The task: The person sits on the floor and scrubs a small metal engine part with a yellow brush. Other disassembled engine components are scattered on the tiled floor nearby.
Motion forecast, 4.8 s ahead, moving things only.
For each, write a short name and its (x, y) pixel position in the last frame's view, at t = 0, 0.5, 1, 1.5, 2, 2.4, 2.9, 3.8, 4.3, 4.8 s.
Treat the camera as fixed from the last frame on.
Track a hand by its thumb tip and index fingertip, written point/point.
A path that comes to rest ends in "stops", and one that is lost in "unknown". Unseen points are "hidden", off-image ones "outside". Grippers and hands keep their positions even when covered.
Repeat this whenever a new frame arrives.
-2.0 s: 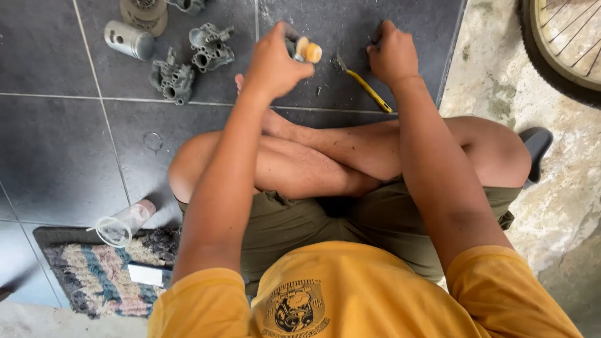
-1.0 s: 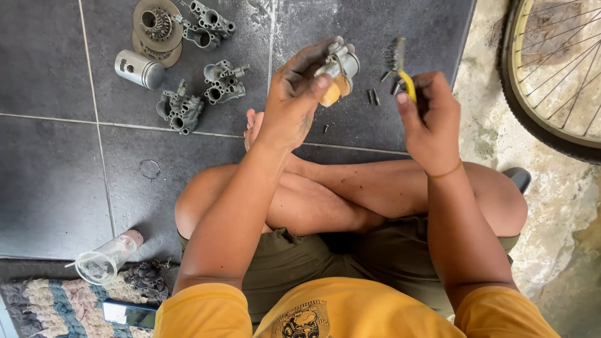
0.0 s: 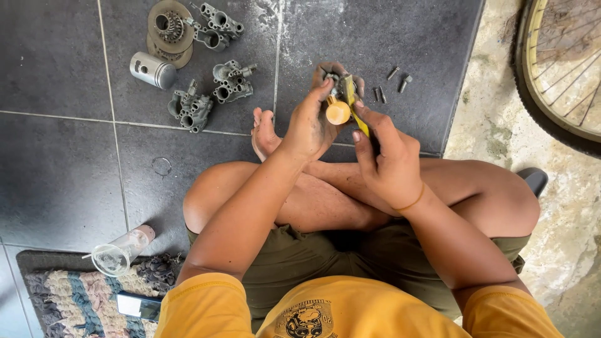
small metal carburetor part with orange float: (338, 98) (315, 87) (335, 112) (338, 109) (335, 111) (330, 105) (334, 107) (335, 109) (331, 104) (335, 109)
yellow-handled wire brush: (360, 119) (360, 134) (362, 139) (360, 129) (357, 131) (355, 122) (360, 117) (367, 134) (359, 134) (368, 133)
left hand: (333, 82)/(341, 77) (300, 73)/(312, 64) (308, 104)/(335, 87) (334, 104)/(339, 88) (334, 110)/(333, 86) (331, 111)/(330, 82) (339, 128)/(337, 85) (345, 134)/(341, 89) (340, 129)/(336, 87) (346, 133)/(340, 88)
right hand: (359, 134)/(360, 110) (361, 152)/(364, 127) (365, 152)/(362, 129) (360, 139)/(360, 120) (355, 141)/(358, 122) (356, 134)/(355, 113) (365, 130)/(361, 113) (364, 140)/(358, 126) (360, 142)/(351, 129) (365, 137)/(359, 123)

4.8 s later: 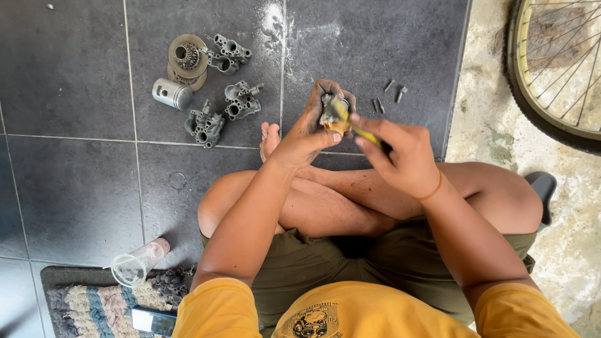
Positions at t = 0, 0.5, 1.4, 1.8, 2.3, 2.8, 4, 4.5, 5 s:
yellow-handled wire brush: (363, 132) (377, 112) (372, 126) (381, 110) (384, 112) (377, 111) (365, 116) (358, 122) (354, 122)
left hand: (344, 134)/(337, 96) (346, 136)/(340, 99) (345, 124)/(338, 88) (343, 124)/(333, 90) (349, 130)/(341, 98) (352, 128)/(337, 86) (321, 92)/(346, 86) (314, 95)/(337, 90) (319, 101)/(337, 93)
right hand: (361, 137)/(354, 124) (375, 123)/(370, 104) (380, 136)/(365, 118) (390, 120)/(380, 105) (385, 116)/(379, 105) (381, 113)/(377, 107) (373, 126)/(364, 108) (367, 131)/(357, 122) (360, 128)/(351, 121)

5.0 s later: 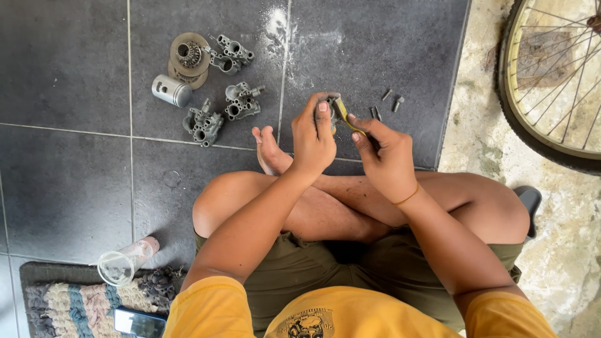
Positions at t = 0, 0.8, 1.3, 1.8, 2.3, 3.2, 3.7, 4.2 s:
small metal carburetor part with orange float: (333, 114) (328, 109) (330, 112) (331, 111) (336, 104) (340, 102) (340, 104) (339, 97)
yellow-handled wire brush: (353, 127) (360, 119) (353, 126) (352, 123) (355, 120) (364, 125) (364, 116) (382, 107)
left hand: (320, 104)/(338, 98) (313, 95)/(334, 92) (316, 97)/(338, 98) (319, 99)/(339, 102) (322, 89)/(340, 96) (326, 90)/(343, 92) (328, 87)/(344, 89) (331, 74)/(348, 84)
right hand: (358, 133)/(350, 126) (371, 126)/(364, 106) (360, 129)/(348, 119) (362, 130)/(350, 119) (367, 125)/(351, 116) (370, 126)/(355, 120) (368, 121)/(355, 118) (383, 108)/(372, 109)

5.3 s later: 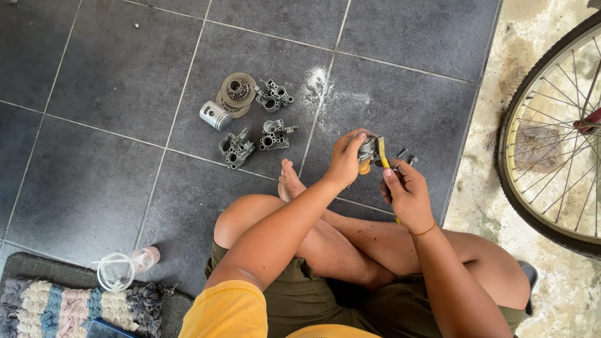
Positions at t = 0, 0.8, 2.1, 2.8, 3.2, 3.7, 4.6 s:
small metal carburetor part with orange float: (367, 154) (369, 145) (373, 141) (375, 153) (371, 147) (357, 132) (366, 144)
left hand: (363, 134)/(376, 139) (368, 131)/(367, 128) (382, 149)/(380, 124) (381, 158)/(381, 137) (375, 151)/(378, 130) (366, 141)/(360, 112) (375, 151)/(372, 126)
right hand: (388, 169)/(377, 168) (392, 167)/(383, 162) (401, 173)/(397, 157) (402, 177)/(397, 159) (395, 171)/(392, 151) (400, 177)/(398, 154) (394, 181)/(391, 162)

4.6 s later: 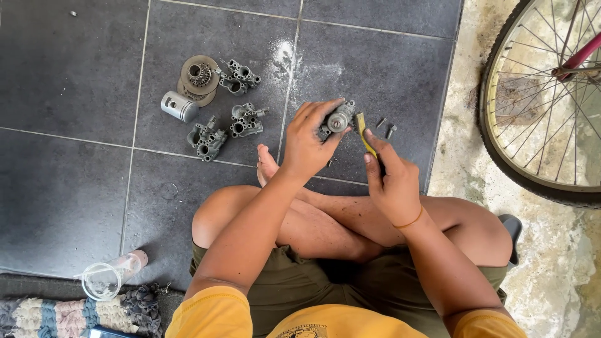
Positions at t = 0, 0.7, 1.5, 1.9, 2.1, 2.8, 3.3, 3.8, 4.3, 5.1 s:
small metal carburetor part with orange float: (337, 121) (345, 126) (341, 123) (342, 122) (340, 118) (351, 128) (343, 122) (346, 126) (342, 120) (342, 122)
yellow-handled wire brush: (368, 144) (374, 137) (372, 136) (372, 137) (367, 140) (378, 132) (369, 136) (373, 134) (369, 134) (379, 129)
left hand: (348, 126)/(342, 100) (355, 133)/(349, 108) (354, 131)/(347, 104) (353, 129)/(347, 106) (348, 127)/(343, 102) (361, 136)/(356, 110) (353, 128)/(346, 104) (356, 132)/(351, 108) (351, 128)/(344, 103) (355, 122)/(344, 116)
right hand: (372, 156)/(366, 137) (380, 150)/(374, 131) (376, 147)/(371, 128) (374, 148)/(369, 128) (372, 151)/(365, 134) (383, 145)/(376, 126) (374, 148)/(367, 130) (377, 146)/(372, 128) (375, 146)/(369, 129) (378, 139)/(381, 116)

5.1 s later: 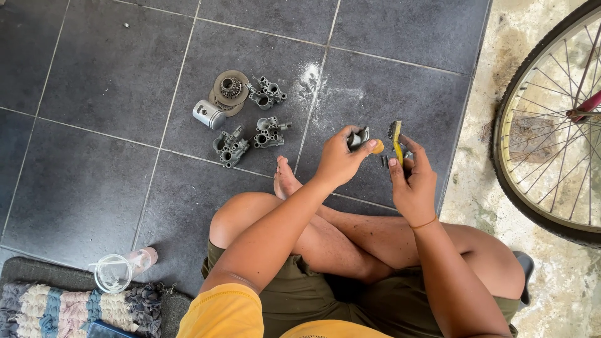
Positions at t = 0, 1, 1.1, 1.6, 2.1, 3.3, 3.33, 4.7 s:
small metal carburetor part with orange float: (362, 141) (377, 150) (379, 153) (381, 160) (377, 158) (394, 185) (390, 184) (354, 161)
yellow-handled wire brush: (398, 150) (412, 155) (408, 155) (408, 152) (408, 151) (428, 172) (425, 170) (392, 170)
left hand: (376, 142)/(365, 136) (382, 160)/(382, 134) (380, 164)/(386, 138) (390, 175)/(389, 149) (388, 176)/(385, 150) (404, 185)/(404, 171) (399, 184)/(398, 171) (358, 142)/(359, 153)
right hand: (397, 160)/(402, 139) (401, 154)/(395, 158) (397, 155)/(392, 161) (395, 155)/(392, 165) (395, 154)/(393, 157) (410, 178)/(410, 178) (413, 175)/(410, 174) (398, 173)/(390, 169)

